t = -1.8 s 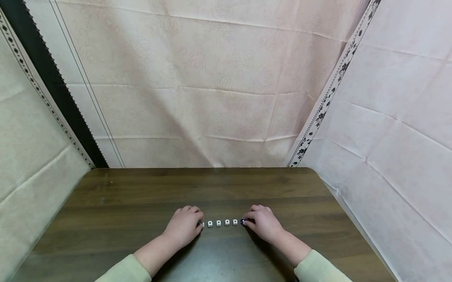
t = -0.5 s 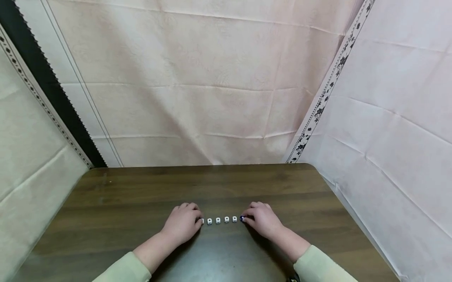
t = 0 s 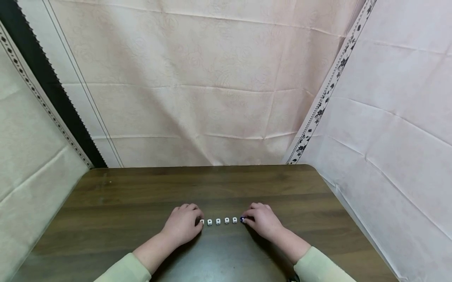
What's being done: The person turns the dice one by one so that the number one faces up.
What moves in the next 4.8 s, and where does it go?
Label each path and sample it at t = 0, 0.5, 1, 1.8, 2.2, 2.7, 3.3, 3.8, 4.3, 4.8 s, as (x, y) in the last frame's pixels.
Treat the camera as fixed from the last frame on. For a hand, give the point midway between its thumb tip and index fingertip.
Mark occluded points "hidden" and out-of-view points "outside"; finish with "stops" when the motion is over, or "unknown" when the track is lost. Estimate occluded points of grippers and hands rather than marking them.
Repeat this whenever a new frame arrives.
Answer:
left hand: (201, 222) (200, 224) (200, 224) (189, 227) (191, 227) stops

